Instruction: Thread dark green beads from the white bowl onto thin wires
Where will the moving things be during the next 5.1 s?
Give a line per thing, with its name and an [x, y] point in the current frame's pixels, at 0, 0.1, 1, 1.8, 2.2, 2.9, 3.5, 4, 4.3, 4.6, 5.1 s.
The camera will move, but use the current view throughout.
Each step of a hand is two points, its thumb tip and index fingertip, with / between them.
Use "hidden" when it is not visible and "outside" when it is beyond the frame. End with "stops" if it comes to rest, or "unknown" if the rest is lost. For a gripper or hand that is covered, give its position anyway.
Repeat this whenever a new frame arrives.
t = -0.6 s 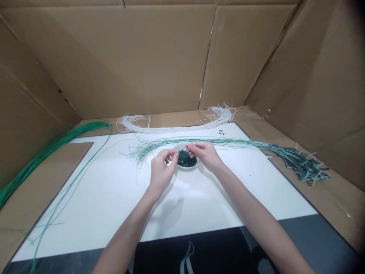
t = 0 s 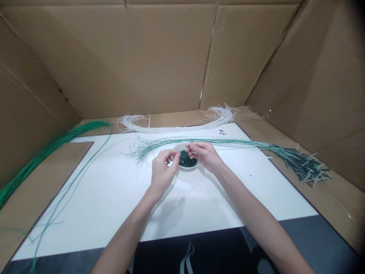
right hand: [190, 146]/[187, 147] [190, 146]/[187, 146] [190, 148]/[187, 146] [189, 146]/[188, 150] [189, 145]/[189, 150] [189, 146]/[188, 149] [184, 157]/[182, 157] [181, 146]/[180, 149] [181, 148]/[182, 151] [184, 148]/[186, 152] [182, 153]/[182, 157]

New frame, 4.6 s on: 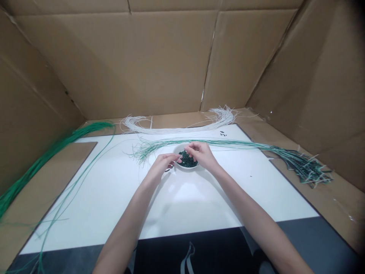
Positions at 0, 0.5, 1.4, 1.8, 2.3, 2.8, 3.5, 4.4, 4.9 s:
thin wire strung with dark green beads: [181, 154] [183, 155] [186, 152] [188, 153] [188, 152] [184, 148] stops
left hand: [179, 156]/[183, 158] [183, 157]/[184, 156] [178, 158]/[183, 154] [182, 167]/[184, 157] [181, 163]/[183, 157] [174, 156]/[176, 153] [175, 155]/[175, 151] [171, 155]/[176, 149] [175, 154]/[174, 148]
right hand: [185, 148]/[187, 152] [183, 154]/[183, 157] [195, 141]/[196, 146] [197, 140]/[197, 144] [198, 140]/[198, 144] [198, 140]/[199, 144] [198, 139]/[199, 144] [201, 138]/[202, 142] [202, 137]/[204, 143]

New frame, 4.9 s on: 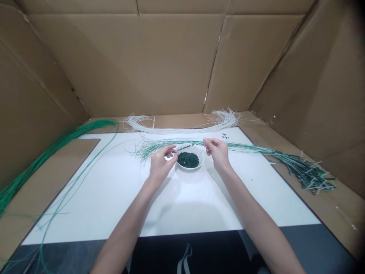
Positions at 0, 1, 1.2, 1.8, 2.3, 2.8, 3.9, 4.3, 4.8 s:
thin wire strung with dark green beads: [186, 147] [190, 153] [191, 152] [188, 153] [185, 153] [184, 154] [179, 156] [182, 157] [184, 148]
left hand: [177, 154]/[176, 148] [157, 148]/[164, 145] [161, 162]/[169, 156] [178, 160]/[182, 152] [182, 154]/[184, 157] [182, 154]/[185, 156] [180, 154]/[181, 160] [183, 156]/[186, 160] [160, 156]/[168, 149]
right hand: [204, 139]/[205, 144] [206, 138]/[207, 142] [206, 138]/[206, 142] [198, 141]/[198, 146] [197, 140]/[187, 148] [189, 149]/[184, 146] [185, 161]/[175, 156] [188, 156]/[182, 156] [203, 141]/[200, 143]

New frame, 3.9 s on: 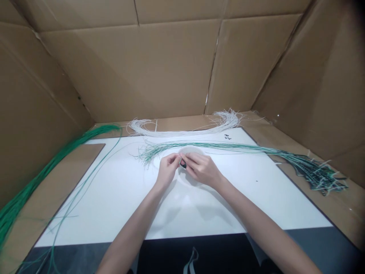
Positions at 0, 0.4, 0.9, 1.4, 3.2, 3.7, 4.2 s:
thin wire strung with dark green beads: [181, 159] [184, 159] [186, 150] [194, 142] [191, 128] [216, 135] [202, 141]
left hand: [182, 157]/[184, 162] [186, 159]/[188, 163] [163, 159]/[170, 152] [170, 154]/[173, 157] [148, 130]/[149, 130] [147, 135]/[147, 137] [155, 141]/[154, 142]
right hand: [188, 164]/[178, 159] [190, 158]/[184, 159] [205, 143]/[202, 146] [213, 139]/[210, 141] [234, 129]/[235, 133] [288, 127]/[293, 137] [246, 136]/[245, 137]

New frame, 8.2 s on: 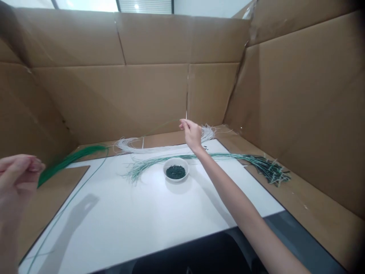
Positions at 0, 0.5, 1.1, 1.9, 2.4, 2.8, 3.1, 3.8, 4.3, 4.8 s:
thin green wire: [163, 126] [152, 135] [165, 149] [182, 145] [185, 148] [192, 160] [203, 177] [206, 178] [212, 168] [220, 171]
right hand: [183, 119]/[178, 122] [160, 138]/[155, 137] [172, 152]/[172, 158] [179, 134]/[177, 136] [187, 129]/[185, 131] [195, 124]/[194, 125] [207, 120]/[205, 120] [215, 118]/[214, 117] [264, 109]/[258, 109] [230, 134]/[231, 133]

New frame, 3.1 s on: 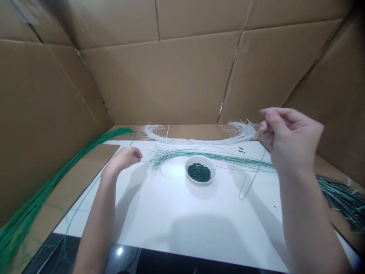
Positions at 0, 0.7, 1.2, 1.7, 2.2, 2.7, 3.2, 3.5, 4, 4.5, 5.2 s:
thin green wire: [242, 196] [245, 196] [259, 187] [266, 189] [249, 180] [231, 169] [199, 146] [232, 168] [231, 167] [227, 166] [249, 119]
thin white strand: hidden hidden hidden hidden hidden [182, 149] [194, 133] [207, 123] [210, 132] [208, 137] [203, 120]
left hand: [138, 162]/[140, 161] [123, 181]/[125, 183] [112, 182]/[112, 187] [118, 179]/[119, 177] unknown
right hand: [267, 113]/[262, 112] [285, 110]/[282, 108] outside [299, 138]/[300, 138] [194, 148]/[191, 145] [182, 146]/[179, 147] [203, 133]/[199, 132] [218, 125]/[214, 122] [215, 128]/[211, 127] [214, 128]/[210, 131] outside

